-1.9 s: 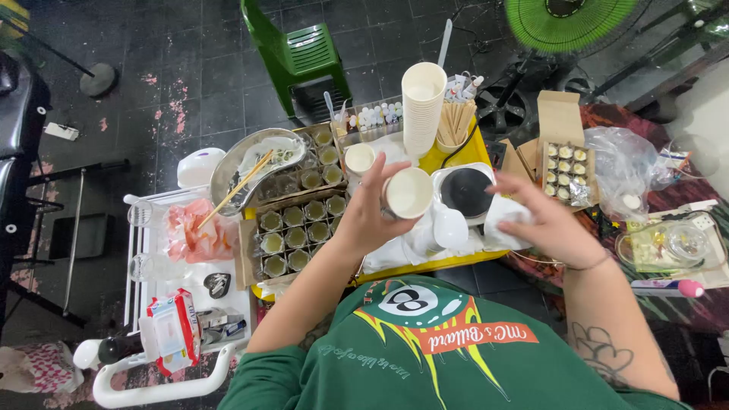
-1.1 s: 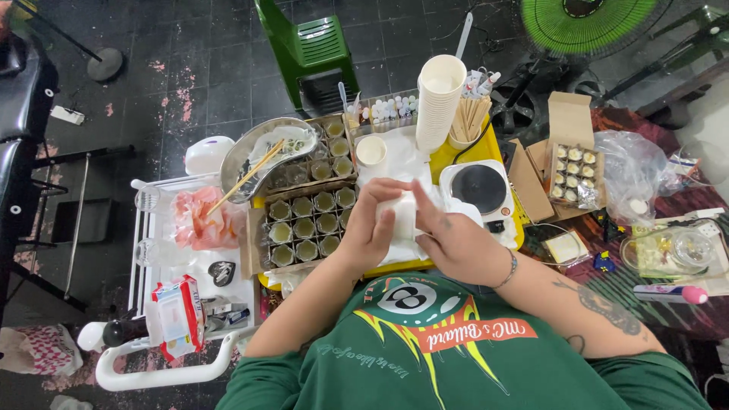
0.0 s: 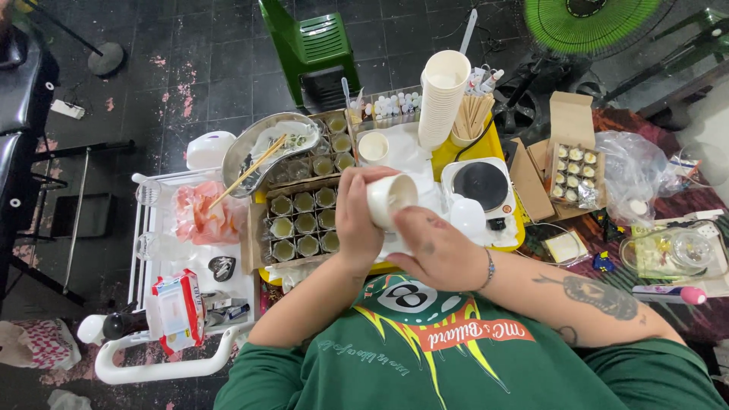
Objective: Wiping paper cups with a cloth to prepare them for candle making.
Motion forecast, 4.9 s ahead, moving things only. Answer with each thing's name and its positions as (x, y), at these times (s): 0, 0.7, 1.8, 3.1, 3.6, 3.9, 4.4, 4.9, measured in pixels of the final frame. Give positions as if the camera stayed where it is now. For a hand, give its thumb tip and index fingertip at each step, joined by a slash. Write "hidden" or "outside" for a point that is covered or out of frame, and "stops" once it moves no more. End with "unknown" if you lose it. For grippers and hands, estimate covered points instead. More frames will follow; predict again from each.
white paper cup: (391, 200) (398, 214) (394, 208) (416, 253) (412, 206) (424, 225) (410, 225) (374, 142)
white wiping cloth: (400, 203) (399, 212) hidden (450, 239) (441, 226) (441, 220) (445, 231) (550, 214)
left hand: (354, 179)/(383, 177) (379, 184)/(399, 190) (367, 209)/(391, 191) (393, 254)/(422, 213) (413, 241)/(418, 226) (427, 264)/(424, 256) (401, 241)/(406, 253) (379, 158)/(379, 158)
right hand: (397, 261)/(391, 219) (401, 251)/(380, 241) (406, 242)/(390, 216) (449, 277)/(452, 238) (441, 248)/(435, 240) (444, 230)/(425, 197) (465, 209)/(440, 214) (589, 204)/(557, 196)

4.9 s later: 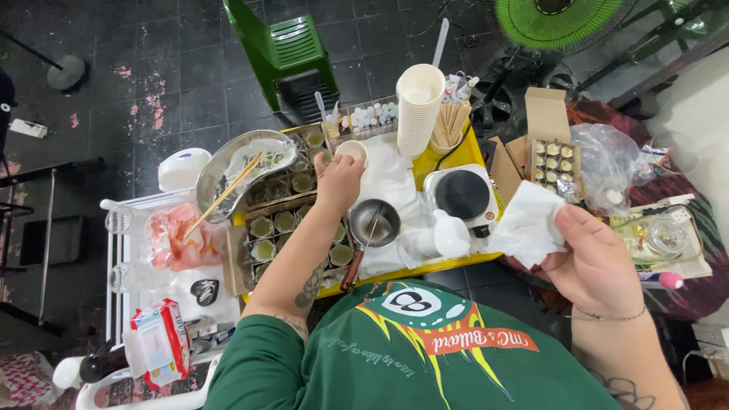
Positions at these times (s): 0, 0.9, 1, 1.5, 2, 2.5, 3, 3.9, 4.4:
white paper cup: (421, 87) (431, 87) (430, 83) (436, 173) (414, 225) (434, 265) (380, 204) (419, 201) (422, 204)
white wiping cloth: (529, 224) (501, 238) (498, 240) (496, 176) (425, 198) (480, 214) (529, 228) hidden hidden
left hand: (358, 171)/(358, 170) (415, 109)/(431, 108) (421, 107)/(427, 107) (424, 182)/(422, 180) (407, 241)/(406, 233) (407, 263)/(424, 292) (368, 219)/(367, 218) (411, 218)/(422, 202) (421, 222)/(428, 210)
right hand: (565, 213)/(534, 205) (528, 226)/(507, 223) (525, 227)/(503, 224) (502, 206)/(507, 176) (443, 211)/(423, 192) (434, 215)/(402, 236) (539, 209)/(525, 204) (415, 275)/(422, 230) (416, 272)/(418, 231)

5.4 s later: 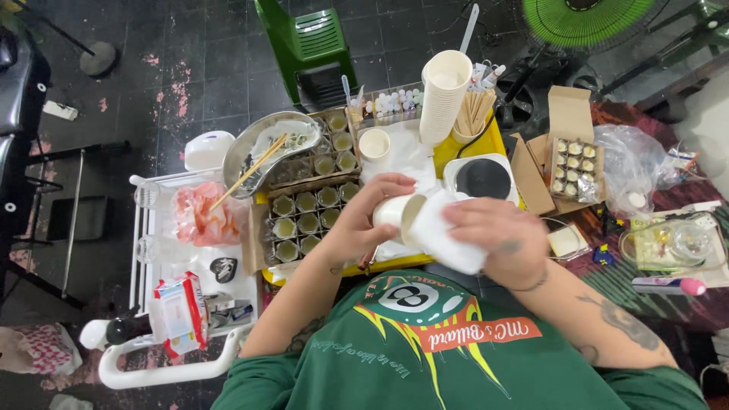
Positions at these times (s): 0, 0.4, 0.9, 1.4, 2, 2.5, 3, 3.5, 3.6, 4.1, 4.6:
white paper cup: (399, 218) (354, 227) (317, 244) (302, 248) (342, 235) (369, 243) (385, 232) (384, 232) (390, 245) (385, 247) (398, 244)
white wiping cloth: (444, 231) (387, 250) (326, 269) (336, 257) hidden hidden hidden hidden hidden (429, 260) (423, 253)
left hand: (406, 238)/(409, 191) (328, 217)/(355, 201) (287, 241)/(309, 220) (300, 265)/(303, 245) (320, 205)/(345, 214) (360, 203)/(377, 217) (352, 205)/(381, 199) (346, 220)/(374, 198) (363, 215)/(390, 215) (364, 234)/(411, 212) (396, 253)/(379, 194)
right hand: (454, 238)/(457, 229) (370, 258)/(352, 241) (319, 290)/(319, 254) (315, 278)/(310, 253) (337, 270)/(323, 253) (382, 266)/(355, 260) (399, 261)/(382, 252) (402, 269)/(389, 258) (410, 268)/(392, 268) (413, 282)/(411, 264) (420, 279)/(416, 265)

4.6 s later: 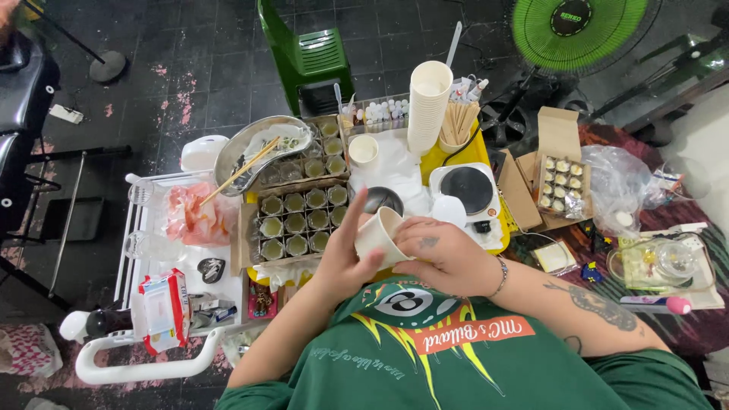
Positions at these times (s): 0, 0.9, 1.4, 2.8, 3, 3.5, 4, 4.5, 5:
white paper cup: (380, 238) (379, 227) (419, 268) (372, 149) stops
white paper cup: (432, 81) (432, 81) (432, 81) (432, 81) (433, 74) (424, 50) (395, 195) (374, 206) (376, 217)
white wiping cloth: (402, 244) (391, 230) (397, 240) (480, 255) (470, 262) (484, 252) (418, 189) (393, 190) (415, 235)
left hand: (379, 248)/(366, 191) (384, 250)/(388, 228) (406, 273)/(415, 292) (415, 94)/(443, 75) (417, 92)/(435, 90) (428, 72)/(421, 71) (383, 192)/(390, 192) (355, 223)/(357, 212) (380, 233)/(377, 241)
right hand: (400, 273)/(397, 258) (410, 252)/(386, 236) (425, 224)/(397, 237) (494, 230)/(479, 235) (480, 239)/(470, 245) (487, 250)/(482, 232) (427, 199)/(423, 176) (398, 195)/(379, 178) (428, 234)/(404, 226)

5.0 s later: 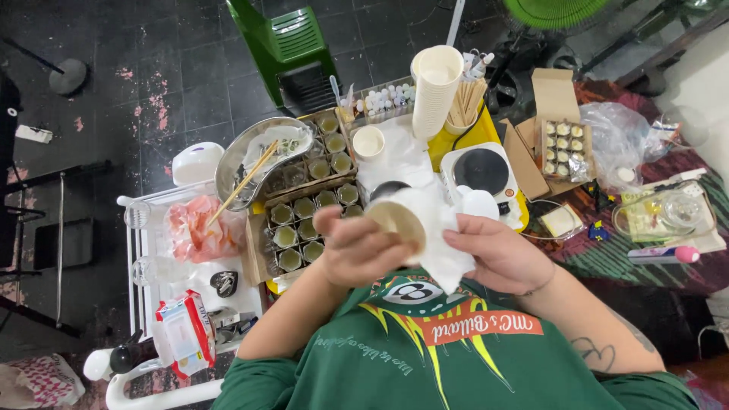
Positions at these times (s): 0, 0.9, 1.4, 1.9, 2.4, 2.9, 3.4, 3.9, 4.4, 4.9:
white paper cup: (401, 228) (468, 144) (479, 154) (452, 161) (436, 202) (405, 216) (395, 206) (387, 213) (400, 198) (407, 212)
white wiping cloth: (441, 237) hidden hidden hidden (520, 151) (468, 196) (418, 239) (419, 233) (417, 221) (415, 210)
left hand: (409, 245)/(410, 256) (462, 172)/(491, 150) (475, 181)/(505, 166) (463, 182)/(456, 132) (453, 231)/(439, 173) (400, 218)/(407, 190) (391, 218)/(391, 191) (376, 226)/(373, 191) (362, 187)/(393, 173) (380, 186)/(406, 184)
right hand: (455, 234)/(428, 228) (462, 232)/(471, 181) (458, 225)/(467, 192) (498, 245)/(495, 174) (529, 161)/(531, 133) (439, 235)/(416, 227) (419, 249)/(408, 226) (410, 247)/(388, 209) (432, 223)/(418, 218) (430, 237)/(409, 233)

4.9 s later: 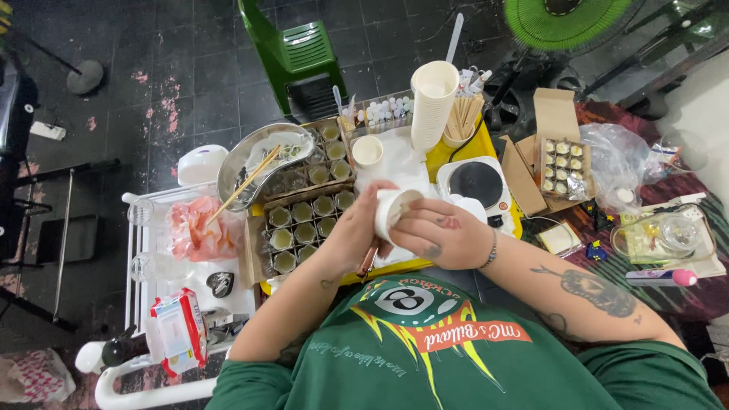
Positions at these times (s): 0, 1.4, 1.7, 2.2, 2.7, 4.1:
white paper cup: (395, 215) (388, 225) (385, 210) (394, 232) (411, 225) (365, 128)
white wiping cloth: (399, 211) hidden hidden hidden (471, 201) (505, 235)
left hand: (366, 186)/(394, 187) (355, 199)/(398, 199) (387, 235)/(371, 192) (385, 227)/(399, 189) (406, 232)/(406, 228) (371, 146)/(377, 141)
right hand: (413, 238)/(391, 232) (406, 255)/(395, 246) (387, 241)/(382, 223) (420, 261)/(406, 248) (465, 204)/(473, 193) (539, 212)/(500, 214)

